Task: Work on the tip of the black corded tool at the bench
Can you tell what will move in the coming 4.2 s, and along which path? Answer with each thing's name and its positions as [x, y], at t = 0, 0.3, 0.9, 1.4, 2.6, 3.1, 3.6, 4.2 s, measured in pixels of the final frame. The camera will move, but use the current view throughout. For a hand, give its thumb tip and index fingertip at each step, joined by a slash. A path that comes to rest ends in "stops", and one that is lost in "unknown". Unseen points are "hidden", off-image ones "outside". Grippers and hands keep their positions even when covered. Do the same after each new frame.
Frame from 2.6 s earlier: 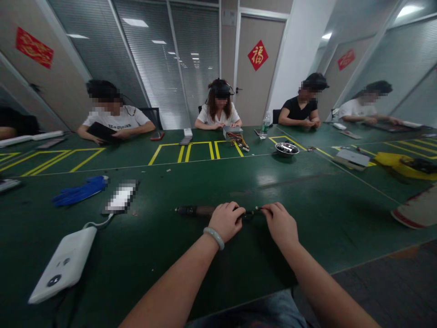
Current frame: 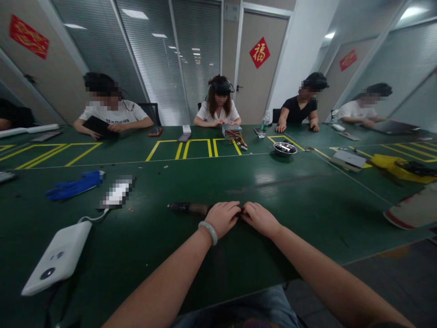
black corded electric screwdriver: [205, 210] [205, 210] [289, 197] [307, 197] [301, 194] stops
left hand: [237, 217]/[241, 212] [237, 217]/[243, 209] [231, 218]/[233, 197] [230, 216]/[229, 201] [229, 220]/[235, 204] stops
right hand: [244, 215]/[244, 214] [244, 215]/[244, 214] [327, 207]/[330, 208] [336, 207]/[344, 203] [212, 215]/[205, 206] [214, 216]/[206, 207] [214, 216]/[206, 207] [254, 187]/[253, 179]

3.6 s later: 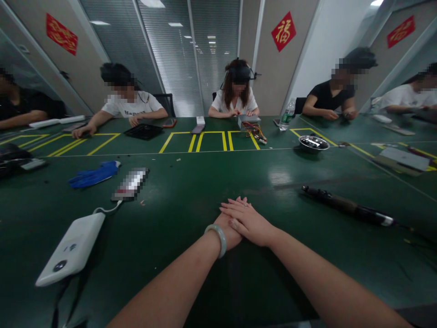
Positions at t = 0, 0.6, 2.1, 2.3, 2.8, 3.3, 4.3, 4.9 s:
black corded electric screwdriver: [345, 204] [345, 204] [213, 211] [213, 211] [218, 213] stops
left hand: [246, 223]/[253, 205] [251, 221]/[253, 205] [249, 218]/[254, 208] [249, 218]/[253, 209] [255, 220]/[256, 214] stops
right hand: [231, 222]/[221, 209] [281, 190]/[279, 180] [269, 230]/[269, 226] [273, 225]/[273, 227] [266, 205]/[266, 206] [274, 220]/[275, 218] [267, 219]/[265, 220] [266, 219]/[266, 219]

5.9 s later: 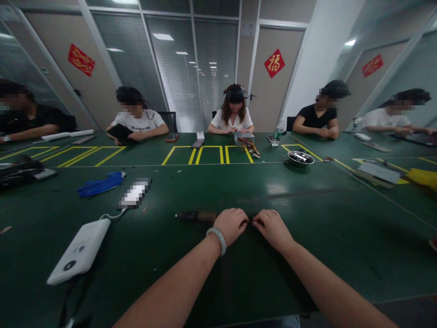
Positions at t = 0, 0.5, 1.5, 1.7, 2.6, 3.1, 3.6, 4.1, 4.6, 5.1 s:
black corded electric screwdriver: [212, 217] [213, 217] [213, 218] [213, 218] hidden hidden [345, 225] [345, 225] [345, 225] [348, 221]

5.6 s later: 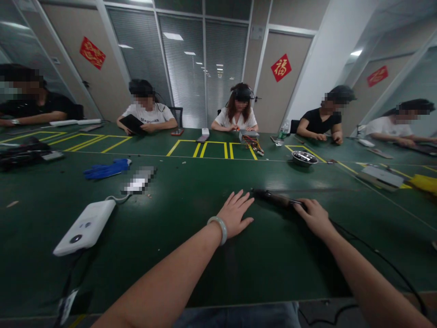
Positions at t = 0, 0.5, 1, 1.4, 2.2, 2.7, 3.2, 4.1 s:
black corded electric screwdriver: [281, 199] [218, 194] [218, 195] [212, 193] stops
left hand: [254, 220]/[255, 199] [237, 207]/[240, 188] [246, 207]/[248, 199] [237, 203]/[240, 196] [239, 204]/[241, 202] [241, 206]/[243, 203] stops
right hand: [297, 205]/[297, 202] [241, 205]/[245, 186] [280, 210]/[277, 209] [261, 196]/[263, 196] [255, 205]/[252, 206] [253, 205]/[253, 205] [250, 209]/[251, 210] [250, 207]/[251, 209]

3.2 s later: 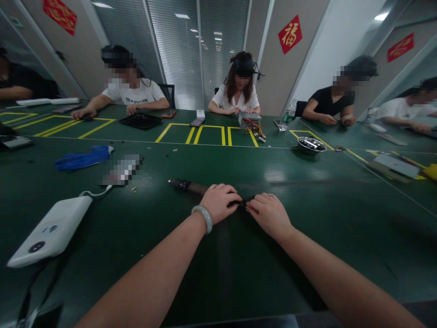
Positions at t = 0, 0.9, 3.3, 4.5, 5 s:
black corded electric screwdriver: [204, 191] [202, 191] [353, 202] hidden [338, 198]
left hand: [238, 204]/[241, 201] [238, 204]/[241, 202] [240, 214]/[245, 198] [244, 212]/[247, 198] [243, 213]/[246, 198]
right hand: [249, 207]/[250, 208] [249, 205]/[250, 207] [216, 222]/[206, 207] unknown

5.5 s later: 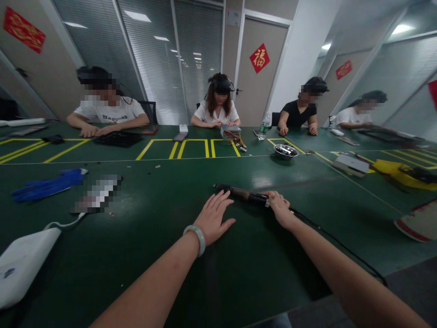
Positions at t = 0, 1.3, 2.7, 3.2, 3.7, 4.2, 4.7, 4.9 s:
black corded electric screwdriver: [242, 194] [191, 211] [193, 212] [191, 212] stops
left hand: [233, 220]/[233, 202] [225, 224]/[226, 214] [230, 223]/[231, 220] [230, 222]/[231, 219] [229, 223]/[230, 219] [230, 222]/[231, 220] [230, 222]/[230, 220] [231, 224]/[235, 215]
right hand: [271, 197]/[263, 197] [251, 202]/[249, 201] [247, 228]/[248, 223] [248, 230]/[250, 229] [241, 223]/[242, 221] [238, 221]/[240, 221] [238, 221]/[237, 220] [239, 217]/[239, 218]

